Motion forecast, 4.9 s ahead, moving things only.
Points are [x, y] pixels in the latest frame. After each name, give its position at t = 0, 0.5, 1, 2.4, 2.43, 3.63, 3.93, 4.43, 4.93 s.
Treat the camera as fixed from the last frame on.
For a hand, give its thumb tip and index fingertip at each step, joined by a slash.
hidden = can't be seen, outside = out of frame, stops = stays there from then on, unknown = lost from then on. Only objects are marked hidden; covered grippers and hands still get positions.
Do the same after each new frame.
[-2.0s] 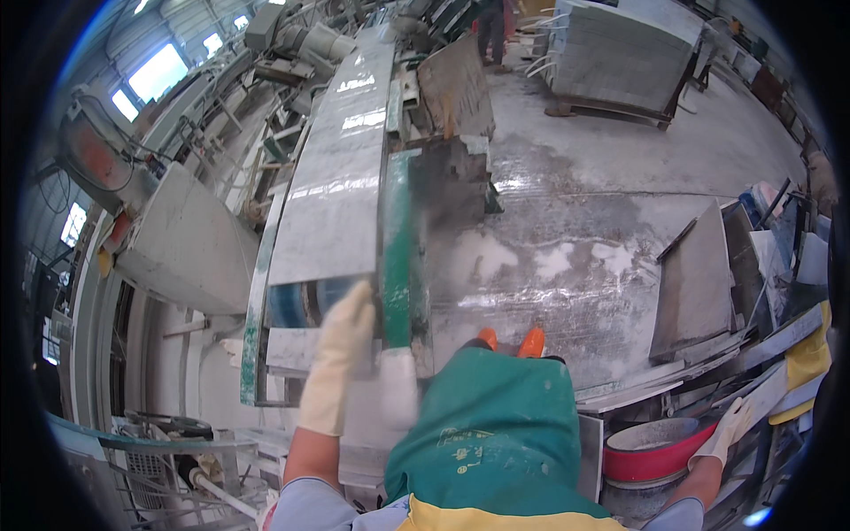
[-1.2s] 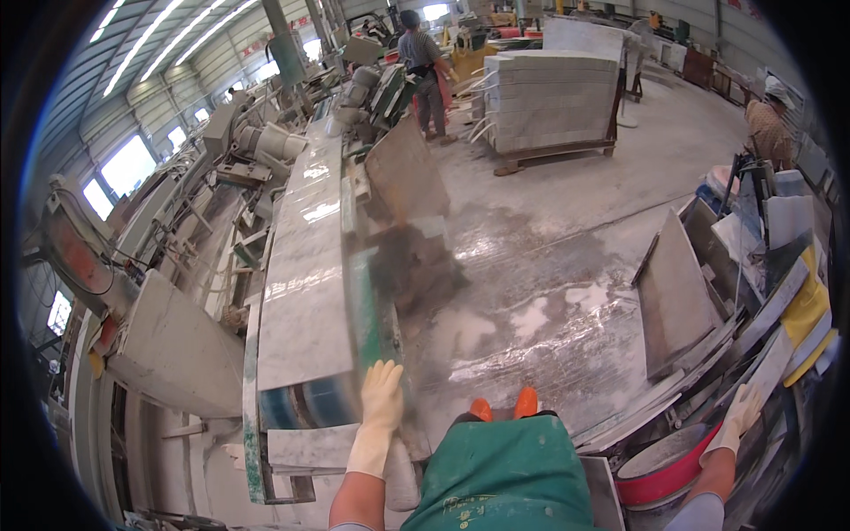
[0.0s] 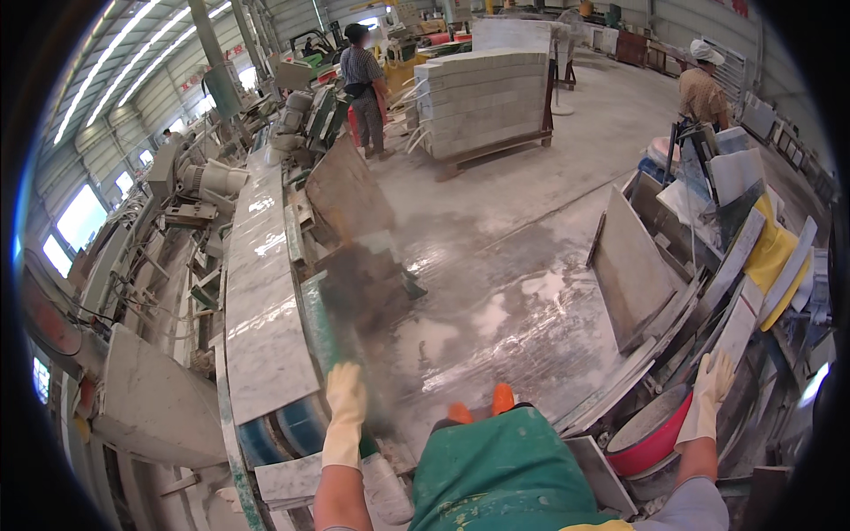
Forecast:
white marble tile: [732, 340] [729, 349] [722, 361] [280, 422] [281, 422] [282, 410] stops
left hand: [357, 385]/[359, 371] [359, 383]/[360, 368] [362, 382]/[362, 369] [290, 432]/[281, 429] [290, 431]/[282, 428] [284, 421]/[276, 421] [287, 418]/[281, 417] [288, 418]/[290, 421] [291, 421]/[284, 415]
right hand: [707, 357]/[723, 350] [704, 365]/[720, 356] [693, 385]/[715, 372] [424, 391]/[398, 360] [446, 379]/[425, 348] [619, 364]/[620, 344] [611, 365]/[611, 346] [621, 359]/[622, 341] [714, 333]/[726, 323]

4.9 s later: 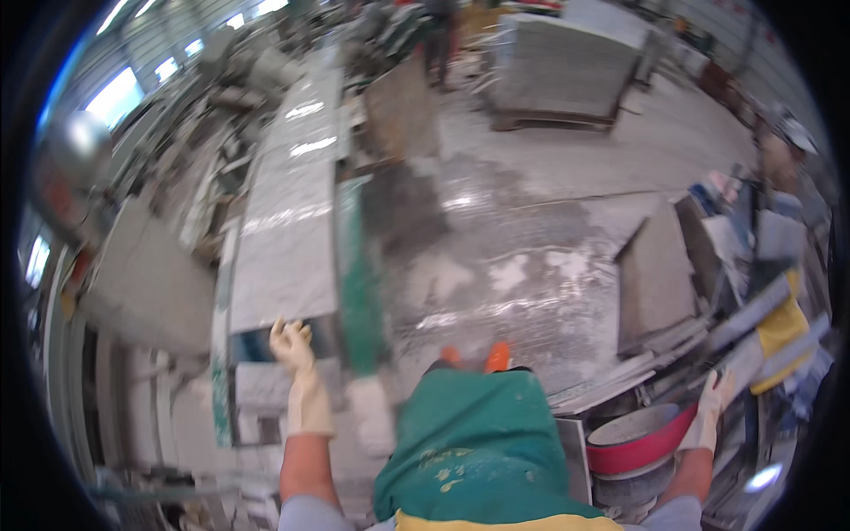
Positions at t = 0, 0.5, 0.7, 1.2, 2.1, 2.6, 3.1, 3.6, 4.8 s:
white marble tile: [283, 307] hidden hidden hidden hidden hidden [283, 280] stops
white marble tile: [740, 364] [741, 374] [741, 375] [736, 379] [729, 384] [725, 388] stops
left hand: [289, 322]/[282, 315] [371, 315]/[368, 290] stops
right hand: [712, 372]/[724, 367] [712, 379]/[712, 388] [711, 377]/[717, 382] [702, 379]/[717, 379] [692, 386]/[709, 384] [686, 392]/[705, 389] [685, 398]/[705, 394] [679, 402]/[701, 397] [714, 381]/[727, 381]

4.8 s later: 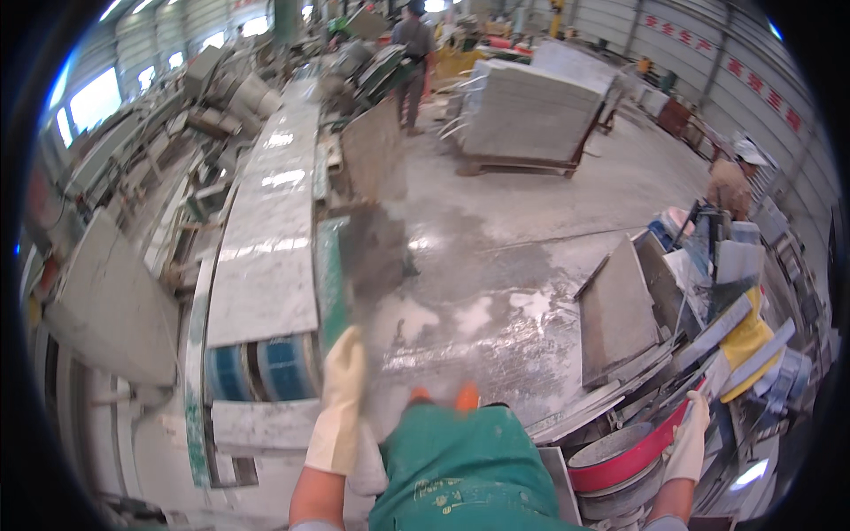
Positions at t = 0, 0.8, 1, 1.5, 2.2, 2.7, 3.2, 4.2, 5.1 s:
white marble tile: [693, 405] [278, 350] [264, 357] [261, 353] [260, 351] [265, 338] stops
left hand: [360, 343]/[357, 327] [275, 364]/[264, 354] [263, 369]/[255, 362] [259, 361]/[253, 361] [256, 371]/[253, 367] [362, 361]/[360, 332] [353, 361]/[351, 335] [356, 361]/[354, 336] [361, 360]/[356, 337]
right hand: [684, 397]/[696, 395] [375, 357]/[359, 321] [466, 344]/[461, 309] [605, 376]/[612, 358] [660, 382]/[672, 370] [684, 393]/[693, 391] [692, 391]/[694, 395] [682, 397]/[694, 397] [675, 402]/[687, 403]

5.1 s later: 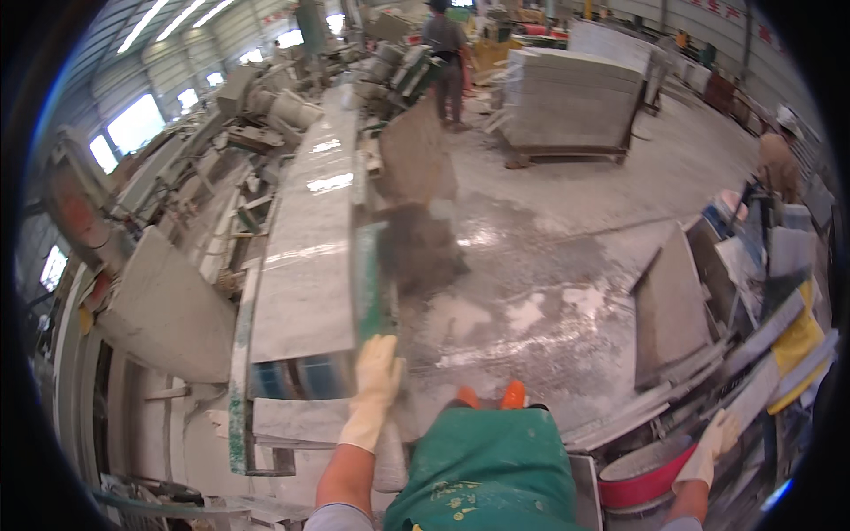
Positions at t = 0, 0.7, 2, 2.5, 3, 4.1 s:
white marble tile: [750, 400] [745, 403] [730, 435] [422, 347] [304, 368] [303, 358]
left hand: [397, 360]/[392, 338] [400, 360]/[396, 339] [400, 349]/[395, 334] [453, 355]/[457, 344] [302, 377]/[296, 372] [302, 367]/[297, 366]
right hand: [721, 411]/[734, 412] [715, 418]/[731, 414] [723, 419]/[739, 410] [517, 400]/[493, 353] [529, 342]/[527, 306] [659, 387]/[666, 371]

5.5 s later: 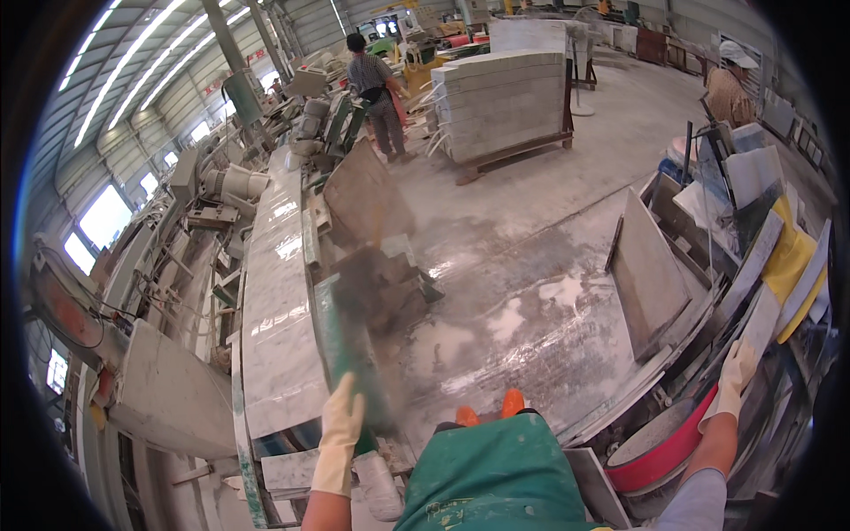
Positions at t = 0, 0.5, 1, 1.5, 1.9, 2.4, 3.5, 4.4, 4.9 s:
white marble tile: [758, 328] [754, 336] [753, 334] [751, 341] [748, 346] [747, 350] [706, 321] [295, 430] [297, 423]
left hand: [358, 398]/[347, 378] [370, 398]/[360, 375] [371, 397]/[360, 375] [372, 395]/[362, 376] [372, 396]/[363, 377] [373, 396]/[365, 377] [382, 383]/[385, 369] [299, 439]/[290, 437] [301, 434]/[291, 435]
right hand: [737, 342]/[745, 338] [733, 349]/[747, 345] [729, 354]/[743, 349] [725, 361]/[741, 354] [722, 366]/[738, 358] [714, 374]/[733, 365] [696, 371]/[719, 337] [502, 342]/[490, 309] [666, 342]/[675, 324]

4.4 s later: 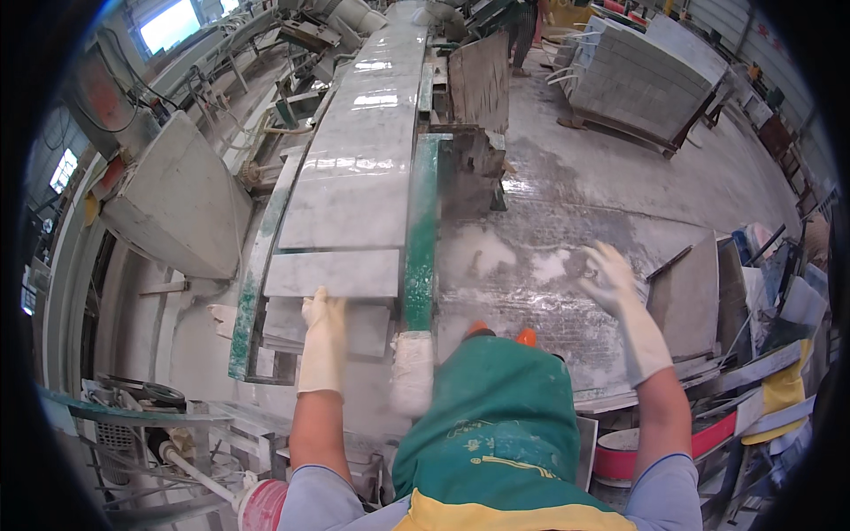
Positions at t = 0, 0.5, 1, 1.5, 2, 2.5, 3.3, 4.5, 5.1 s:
white marble tile: [332, 275] [336, 267] [337, 267] [336, 264] [336, 261] [343, 254] stops
white marble tile: hidden [745, 411] [745, 411] [745, 411] [745, 411] [736, 418] [732, 422] [737, 415] [733, 423]
left hand: [323, 286]/[310, 280] [327, 280]/[311, 278] [323, 277]/[312, 274] [323, 271]/[311, 270] [327, 268]/[327, 269] [335, 292]/[325, 279] [345, 312]/[342, 312] [334, 307]/[333, 304] [436, 278]/[439, 258]
right hand: [583, 283]/[588, 249] [681, 371]/[693, 361] [670, 371]/[681, 359] [667, 369]/[679, 356] [663, 383]/[673, 371] [716, 405]/[727, 401] [711, 422]/[724, 418] [711, 421]/[719, 427] [702, 417]/[712, 424]

